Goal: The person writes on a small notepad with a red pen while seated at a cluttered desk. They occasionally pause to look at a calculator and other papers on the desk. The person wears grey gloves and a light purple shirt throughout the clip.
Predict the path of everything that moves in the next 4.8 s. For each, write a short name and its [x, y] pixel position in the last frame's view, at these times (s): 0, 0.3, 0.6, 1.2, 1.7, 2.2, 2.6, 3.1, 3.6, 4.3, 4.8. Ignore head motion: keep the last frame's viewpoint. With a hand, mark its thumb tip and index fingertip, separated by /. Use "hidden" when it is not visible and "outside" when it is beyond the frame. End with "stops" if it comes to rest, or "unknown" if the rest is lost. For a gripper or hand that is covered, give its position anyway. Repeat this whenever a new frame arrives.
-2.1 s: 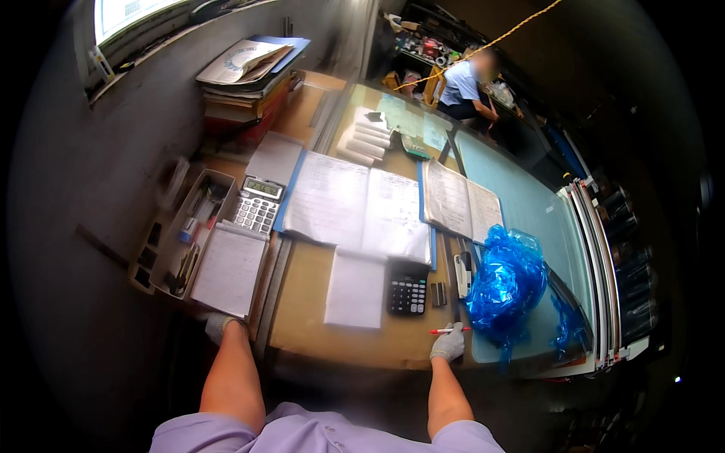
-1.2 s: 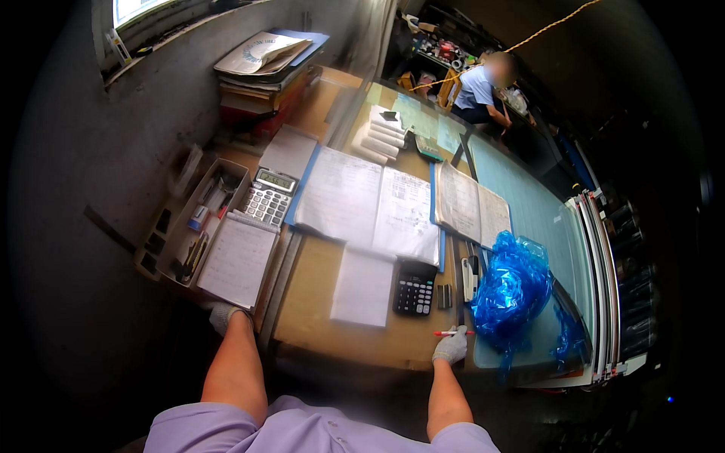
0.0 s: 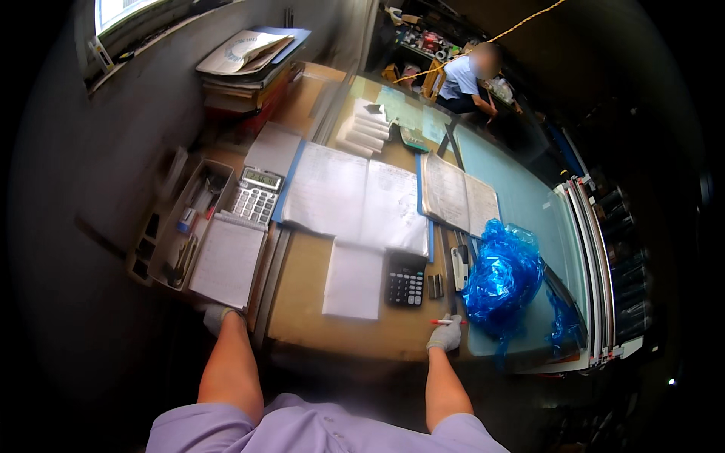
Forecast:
red and white pen: [447, 323] [559, 263] [584, 265] [581, 273] [567, 272] [414, 353] [415, 346] [477, 262] [389, 340] [390, 304] [384, 302]
left hand: [207, 297]/[223, 311] [201, 298]/[216, 313] [205, 297]/[220, 312] [200, 297]/[218, 310] [198, 299]/[216, 306] [197, 303]/[212, 313] [197, 298]/[212, 307] [208, 299]/[224, 310] [220, 321]/[217, 332] [313, 336]/[322, 303] [317, 333]/[330, 303]
right hand: [451, 310]/[450, 317] [583, 258]/[553, 252] [624, 283]/[581, 286] [619, 281]/[575, 290] [592, 263]/[553, 280] [413, 342]/[416, 349] [414, 334]/[418, 343] [472, 245]/[464, 243] [377, 327]/[378, 329] [378, 290]/[375, 288] [368, 291]/[367, 292]

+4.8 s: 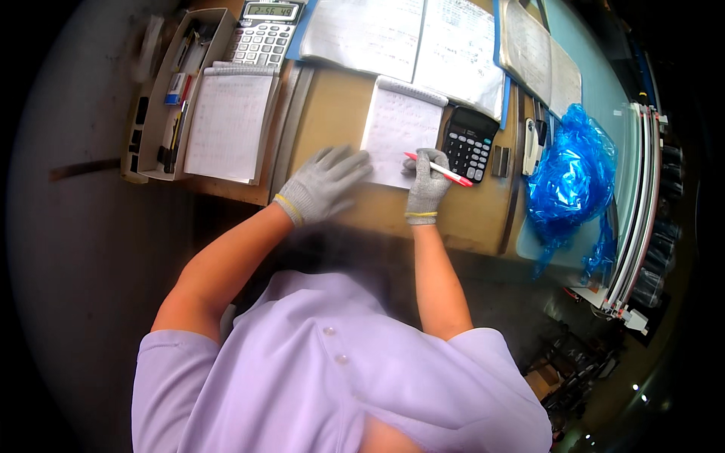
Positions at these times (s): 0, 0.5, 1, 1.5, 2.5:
red and white pen: [438, 170] [427, 164] [409, 172] [411, 173] [411, 166]
right hand: [420, 152]/[418, 153] [402, 147]/[405, 148] [389, 154]/[393, 157] [391, 155]/[394, 158] [387, 150]/[391, 151]

